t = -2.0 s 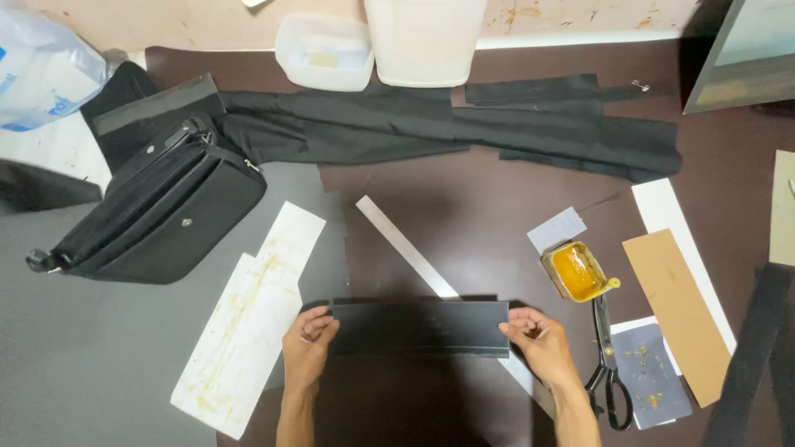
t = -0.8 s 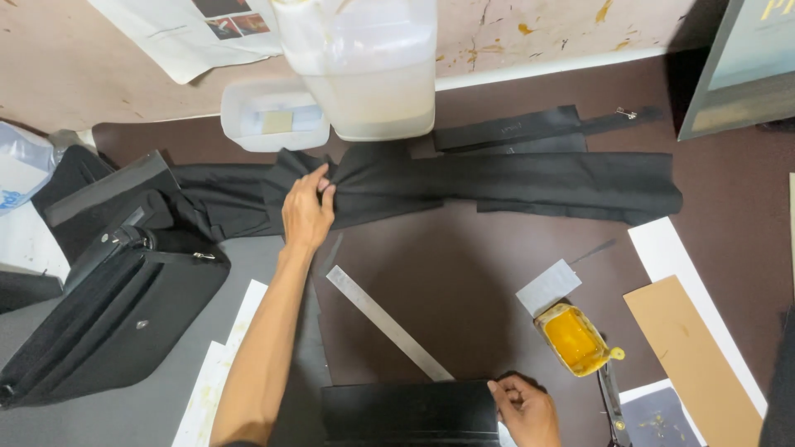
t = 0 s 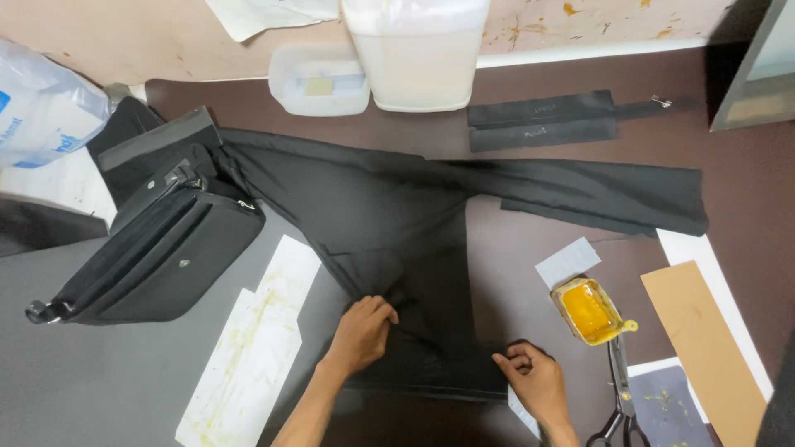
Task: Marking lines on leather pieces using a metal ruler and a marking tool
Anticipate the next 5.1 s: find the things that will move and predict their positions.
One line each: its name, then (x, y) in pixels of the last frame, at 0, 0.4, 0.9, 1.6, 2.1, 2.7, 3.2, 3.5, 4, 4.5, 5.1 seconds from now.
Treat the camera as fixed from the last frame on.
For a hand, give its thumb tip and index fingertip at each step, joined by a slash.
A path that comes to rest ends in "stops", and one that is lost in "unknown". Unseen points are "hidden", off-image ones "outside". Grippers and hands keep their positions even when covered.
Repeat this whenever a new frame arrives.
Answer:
black rectangular leather panel: (429, 376) (435, 371) (435, 371) (435, 371) (435, 371) (431, 387) (417, 396) (387, 303) (382, 299) stops
large black fabric piece: (397, 236) (393, 237) (387, 236) (384, 231) (374, 233) stops
left hand: (380, 323)/(390, 322) (398, 336)/(391, 299) (338, 329)/(332, 303) (350, 204)/(344, 177) (335, 298)/(327, 263) (305, 358)/(293, 324) (263, 349)/(292, 325) (302, 306)/(305, 298) (305, 308)/(297, 299) stops
right hand: (495, 357)/(505, 361) (559, 261)/(563, 239) (561, 204)/(559, 174) (438, 277)/(449, 210) (470, 334)/(472, 297) (486, 406)/(493, 380) (502, 400)/(509, 387) (449, 307)/(453, 281) (455, 303)/(468, 288) stops

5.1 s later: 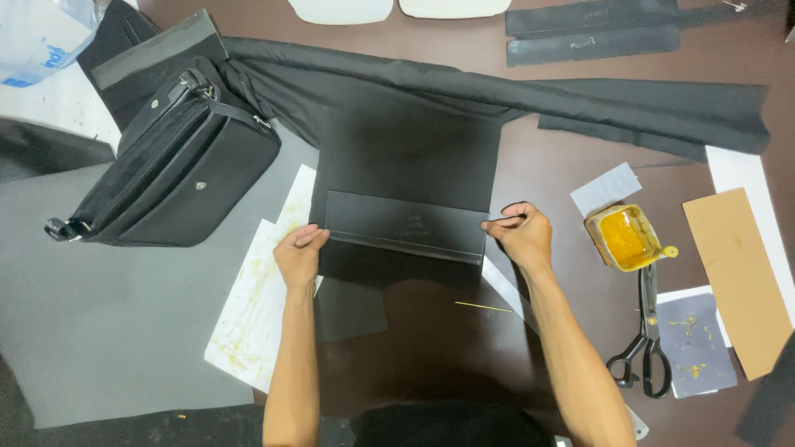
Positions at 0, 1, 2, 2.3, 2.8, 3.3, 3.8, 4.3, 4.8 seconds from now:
black rectangular leather panel: (405, 227) (394, 261) (406, 313) (438, 262) (422, 316) (631, 60) (617, 67) stops
long metal ruler: (514, 300) (514, 300) (514, 300) (514, 300) (514, 300) (514, 300) (533, 320) (553, 352) (611, 391)
left hand: (329, 233)/(316, 226) (327, 248)/(323, 244) (312, 277)/(312, 267) (423, 312)/(425, 284) (419, 333)/(422, 325) (412, 308)/(422, 299) (462, 325)/(466, 309) (458, 333)/(453, 328) (439, 309)/(434, 275)
right hand: (488, 228)/(505, 215) (475, 277)/(481, 262) (456, 346)/(452, 329) (473, 321)/(483, 317) (449, 322)/(443, 319) (572, 151)/(572, 137) (535, 342)/(545, 319) (587, 408)/(588, 418) outside

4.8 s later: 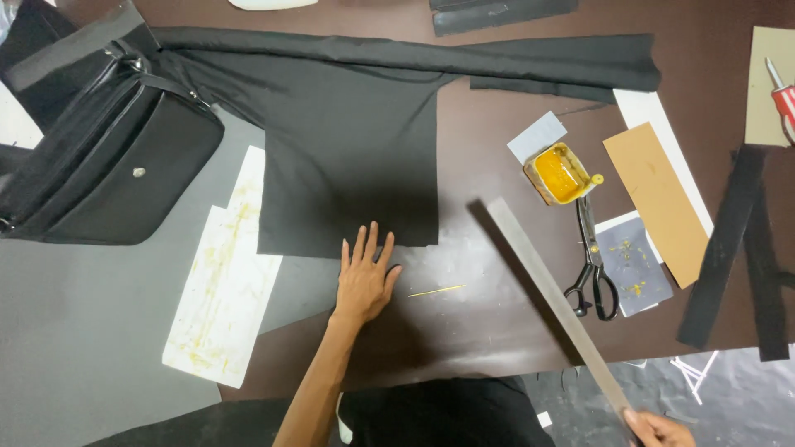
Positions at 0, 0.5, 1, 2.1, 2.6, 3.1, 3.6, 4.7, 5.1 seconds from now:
long metal ruler: (569, 323) (490, 215) (419, 252) (426, 299) (412, 341) (385, 349) (382, 319) (406, 305) (422, 297)
thin gold marking pen refill: (436, 291) (436, 291) (436, 291) (436, 291) (436, 291) (430, 282) (434, 291) (476, 262) (480, 264)
left hand: (399, 266)/(391, 234) (337, 229)/(310, 208) (342, 254)/(324, 228) (408, 335)/(411, 319) (397, 406)/(396, 368) (373, 420)/(377, 405) (375, 388)/(349, 412) (413, 306)/(403, 289) (429, 308)/(417, 292)
right hand: (623, 411)/(635, 445) (497, 276)/(487, 269) (414, 298)/(407, 290) (421, 331)/(423, 306) (402, 366)/(407, 348) (452, 310)/(444, 288) (446, 307)/(454, 306) (491, 267)/(490, 269) (491, 267)/(490, 270)

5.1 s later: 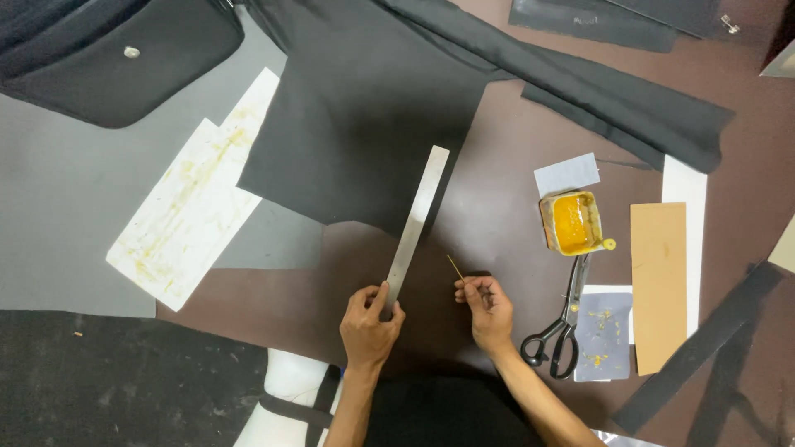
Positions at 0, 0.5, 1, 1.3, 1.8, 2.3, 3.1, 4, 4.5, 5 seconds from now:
long metal ruler: (388, 298) (388, 301) (385, 302) (383, 309) (384, 308) (383, 306) (380, 311) stops
thin gold marking pen refill: (460, 274) (478, 263) stops
left hand: (392, 304)/(386, 285) (393, 303)/(388, 284) (390, 307)/(385, 288) (385, 314)/(380, 296) (387, 312)/(381, 293) (387, 312)/(381, 293) (383, 318)/(377, 300) (378, 323)/(373, 306) stops
right hand: (469, 287)/(467, 289) (484, 281)/(481, 284) stops

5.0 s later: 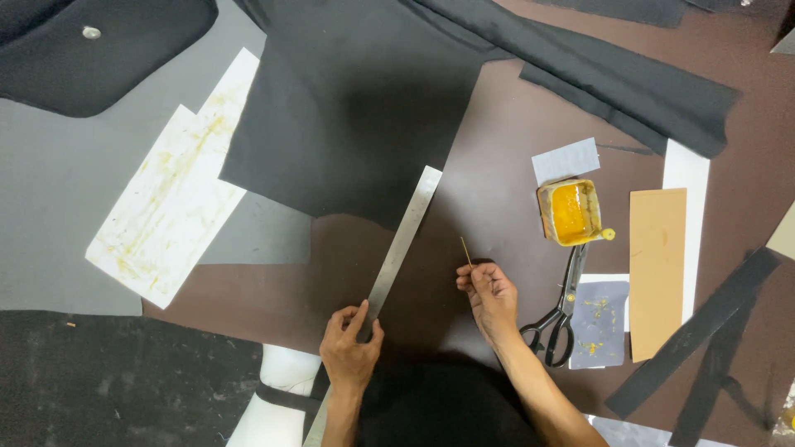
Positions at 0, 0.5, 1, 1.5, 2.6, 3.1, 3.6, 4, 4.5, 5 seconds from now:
thin gold marking pen refill: (468, 256) (435, 259) (400, 268) (399, 281) (396, 287) (397, 285) (396, 287) (397, 286) (396, 284) (407, 268)
left hand: (373, 321)/(366, 303) (372, 320)/(367, 302) (376, 320)/(370, 305) (378, 320)/(373, 306) (379, 319)/(371, 305) (379, 319)/(371, 304) (380, 319)/(370, 306) (379, 320)/(370, 305) (382, 319)/(370, 303) (380, 296)/(396, 273)
right hand: (476, 273)/(473, 277) (452, 270)/(452, 273) (420, 274)/(417, 237) (418, 283)/(426, 283) (414, 286)/(421, 287) (415, 285)/(423, 288) (414, 285)/(424, 288) (414, 286)/(422, 287) (413, 285)/(423, 286) (425, 275)/(427, 277)

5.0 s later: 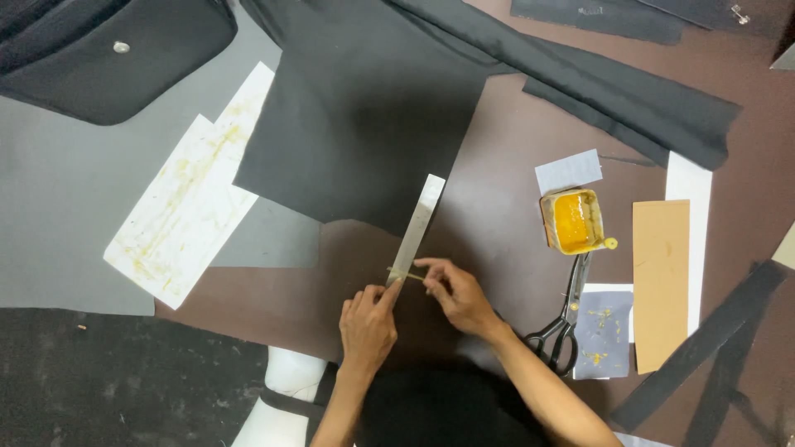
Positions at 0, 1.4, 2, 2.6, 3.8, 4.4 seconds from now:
long metal ruler: (375, 320) (378, 319) (376, 320) (375, 324) (97, 330) (336, 177)
thin gold marking pen refill: (410, 274) (454, 171) (446, 170) (449, 172) hidden hidden
left hand: (383, 301)/(399, 279) (387, 295)/(408, 230) (387, 298)/(409, 231) (386, 300)/(407, 232) (86, 299)/(88, 319) (267, 156)/(286, 163)
right hand: (428, 281)/(429, 283) (446, 171)/(445, 169) (437, 169)/(435, 171) (443, 175)/(442, 177) (393, 374)/(386, 337) (460, 247)/(454, 221)

